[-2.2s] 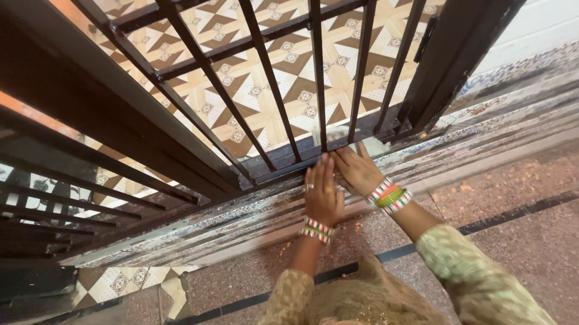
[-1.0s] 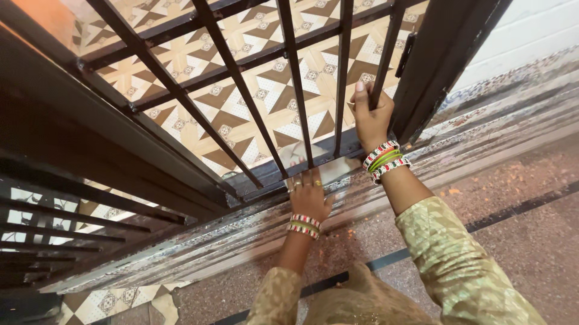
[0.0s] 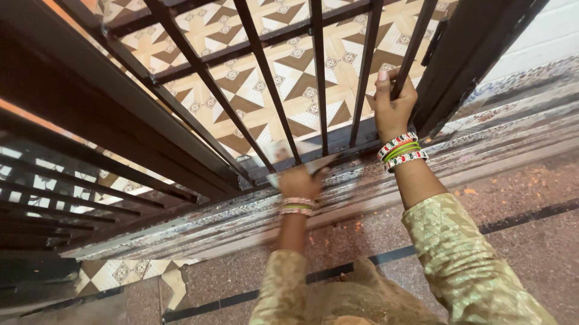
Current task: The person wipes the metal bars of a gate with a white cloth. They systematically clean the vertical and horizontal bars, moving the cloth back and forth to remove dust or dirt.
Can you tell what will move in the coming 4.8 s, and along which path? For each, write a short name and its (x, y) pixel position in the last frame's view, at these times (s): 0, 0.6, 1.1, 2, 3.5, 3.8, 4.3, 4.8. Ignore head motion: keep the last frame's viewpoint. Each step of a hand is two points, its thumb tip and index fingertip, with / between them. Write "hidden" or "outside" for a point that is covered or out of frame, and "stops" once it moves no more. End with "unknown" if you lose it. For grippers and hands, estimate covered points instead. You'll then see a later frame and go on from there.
white cloth: (294, 165) (313, 154) (347, 151) (356, 139) (328, 155) (275, 172) (353, 144) (299, 163)
left hand: (328, 171)/(301, 180) (352, 166)/(314, 140) (375, 177)/(358, 168) (389, 172)/(379, 149) (352, 176)/(342, 172) (307, 185)/(276, 159) (388, 169)/(377, 159) (324, 181)/(313, 173)
right hand: (382, 73)/(380, 83) (381, 75)/(381, 83) (381, 75)/(381, 83) (381, 72)/(371, 94) (389, 73)/(378, 90) stops

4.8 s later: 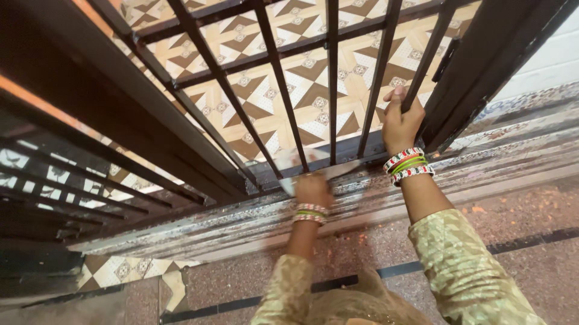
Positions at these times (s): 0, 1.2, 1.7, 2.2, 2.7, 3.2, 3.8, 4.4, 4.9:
white cloth: (306, 171) (340, 166) (306, 174) (354, 159) (303, 175) (362, 147) (286, 188) (356, 152) (281, 180)
left hand: (330, 189)/(319, 181) (366, 194)/(351, 165) (338, 199)/(315, 171) (374, 201)/(370, 160) (332, 201)/(313, 173) (392, 189)/(387, 156) (312, 206)/(289, 178) (378, 184)/(369, 175) (309, 195)/(283, 168)
right hand: (397, 87)/(388, 99) (397, 89)/(388, 102) (387, 93)/(379, 111) (387, 95)/(379, 112) (392, 97)/(380, 113) (388, 99)/(377, 115) (382, 111)/(375, 124) (387, 114)/(382, 121) (386, 116)/(381, 124)

